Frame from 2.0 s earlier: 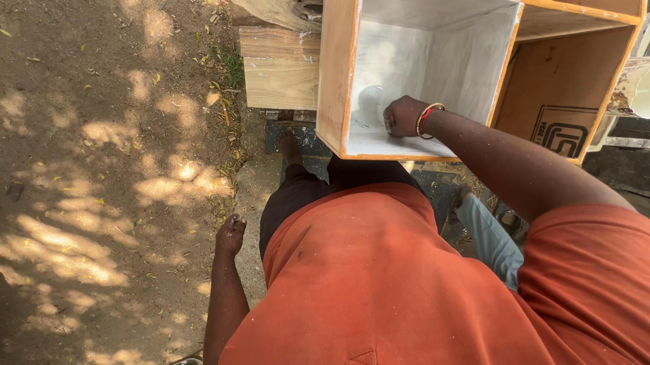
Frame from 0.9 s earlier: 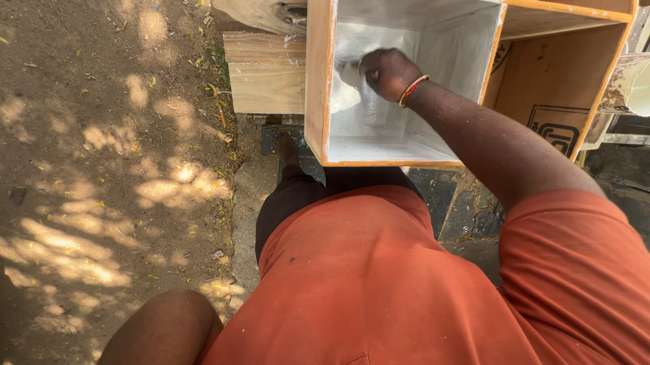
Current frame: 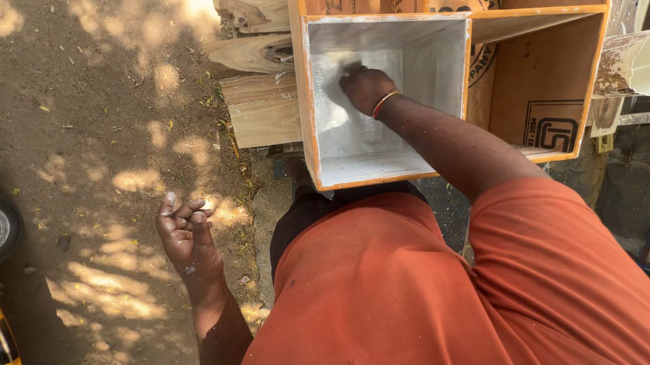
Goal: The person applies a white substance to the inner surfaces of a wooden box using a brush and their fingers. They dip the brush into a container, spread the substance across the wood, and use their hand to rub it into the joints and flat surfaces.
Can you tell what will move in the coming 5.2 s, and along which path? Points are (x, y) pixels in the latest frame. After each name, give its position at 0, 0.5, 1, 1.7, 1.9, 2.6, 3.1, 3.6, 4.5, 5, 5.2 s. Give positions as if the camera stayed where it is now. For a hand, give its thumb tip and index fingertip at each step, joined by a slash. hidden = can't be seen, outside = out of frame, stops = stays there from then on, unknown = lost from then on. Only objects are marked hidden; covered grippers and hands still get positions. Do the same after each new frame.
red-handled paintbrush: (350, 70) (328, 90) (307, 109) (307, 21) outside (626, 131) outside outside (584, 10) outside (621, 57)
left hand: (199, 214)/(175, 196) (216, 206)/(194, 194) (208, 213)/(189, 201) (229, 193)/(215, 177) (222, 179)/(211, 168) (245, 168)/(229, 161) (313, 151)/(306, 137) (306, 149)/(289, 144) (346, 165)/(330, 159) (338, 163)/(320, 156) (339, 158)/(323, 148)
right hand: (355, 87)/(354, 86) (384, 111)/(391, 111) (305, 100)/(305, 95) (311, 43)/(306, 46) (395, 26)/(396, 28) (626, 141)/(639, 140) outside outside (576, 17)/(580, 14) outside (621, 55)/(625, 51)

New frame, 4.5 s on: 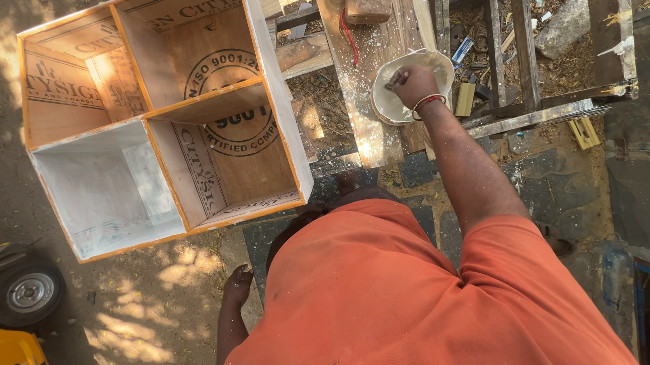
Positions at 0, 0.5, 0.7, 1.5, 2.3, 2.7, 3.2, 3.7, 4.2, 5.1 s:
red-handled paintbrush: (396, 80) (452, 106) (441, 111) hidden (196, 151) (179, 147) (228, 123) (243, 121) (256, 120) hidden
left hand: (252, 269)/(245, 264) (245, 269)/(236, 264) (241, 266)/(232, 259) (218, 283)/(208, 276) (222, 329)/(222, 327) (232, 334)/(233, 331) (242, 329)/(242, 327) (246, 331)/(247, 329) (255, 337)/(254, 335) (264, 334)/(263, 331)
right hand: (392, 88)/(395, 84) (448, 110)/(449, 103) (439, 109)/(442, 105) unknown

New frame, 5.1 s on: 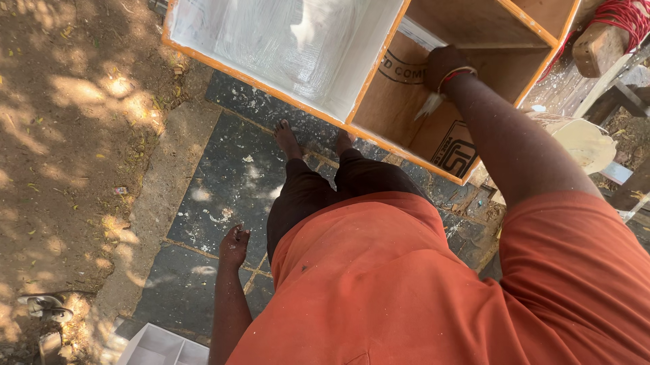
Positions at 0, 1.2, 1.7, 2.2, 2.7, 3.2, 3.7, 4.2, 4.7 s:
red-handled paintbrush: hidden (426, 78) (366, 117) (383, 127) (363, 112) (421, 104) (601, 165) (583, 148) (575, 176)
left hand: (248, 231)/(240, 226) (252, 226)/(245, 220) (250, 226)/(243, 220) (251, 224)/(244, 218) (250, 227)/(243, 221) (243, 214)/(234, 208) (241, 178)/(229, 167) (254, 172)/(239, 156) (253, 162)/(239, 146)
right hand: (428, 82)/(434, 79) (400, 108)/(400, 104) (377, 125)/(375, 124) (386, 139)/(386, 135) (363, 116)/(363, 113) (429, 109)/(428, 102) (604, 165)/(611, 160) (582, 152)/(588, 152) (578, 191)/(579, 186)

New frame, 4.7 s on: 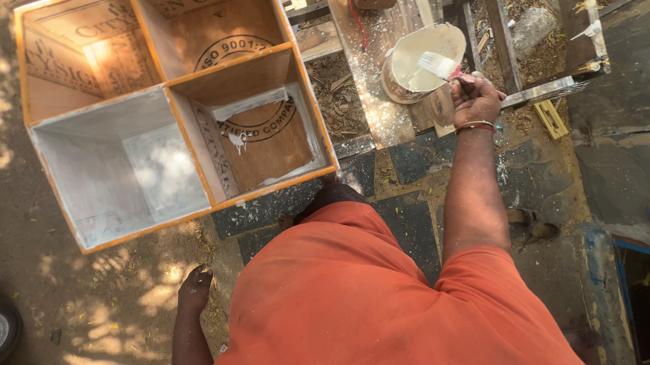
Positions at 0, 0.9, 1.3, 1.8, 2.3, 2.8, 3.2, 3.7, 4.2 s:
red-handled paintbrush: (459, 75) (210, 174) (211, 181) (212, 188) (214, 185) (220, 190) (191, 146) (199, 148) (195, 140)
left hand: (212, 271)/(203, 266) (222, 310)/(217, 306) (242, 323)/(239, 322) (224, 313)/(221, 310) (231, 323)/(230, 322) (221, 312)/(220, 308) (224, 319)/(223, 317) (227, 317)/(225, 314) (230, 321)/(227, 319)
right hand: (475, 82)/(473, 78) (214, 172)/(213, 170) (251, 178)/(259, 175) (221, 190)/(219, 190) (218, 186)/(216, 188) (222, 187)/(221, 191) (201, 150)/(202, 152) (204, 148)/(202, 153) (195, 145)/(196, 147)

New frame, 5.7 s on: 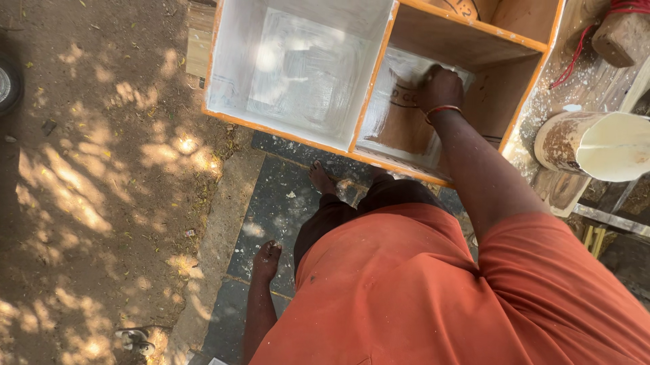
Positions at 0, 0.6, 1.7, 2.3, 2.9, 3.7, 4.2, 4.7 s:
red-handled paintbrush: (420, 83) (450, 60) outside (588, 133) (642, 160) outside (407, 112) (402, 133)
left hand: (281, 244)/(275, 240) (279, 250)/(272, 246) (266, 196)/(256, 187) (276, 193)/(266, 181) (276, 198)/(264, 185) (270, 205)/(262, 196) (277, 219)/(269, 212) (288, 238)/(282, 234)
right hand: (425, 76)/(426, 77) (443, 63)/(441, 65) outside (588, 132)/(590, 128) outside outside (414, 111)/(413, 109) (405, 135)/(407, 138)

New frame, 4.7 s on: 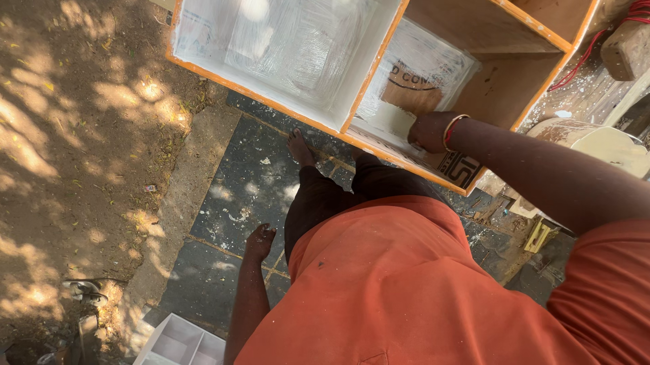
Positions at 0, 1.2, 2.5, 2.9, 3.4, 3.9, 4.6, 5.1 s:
red-handled paintbrush: (415, 140) (411, 97) (424, 131) (451, 83) (466, 60) (456, 76) (433, 61) hidden
right hand: (419, 142)/(420, 146) (412, 102)/(407, 102) (432, 124)/(427, 127) (454, 85)/(447, 89) (464, 71)/(458, 74) (457, 89)/(454, 90) (439, 76)/(436, 74) (419, 130)/(422, 134)

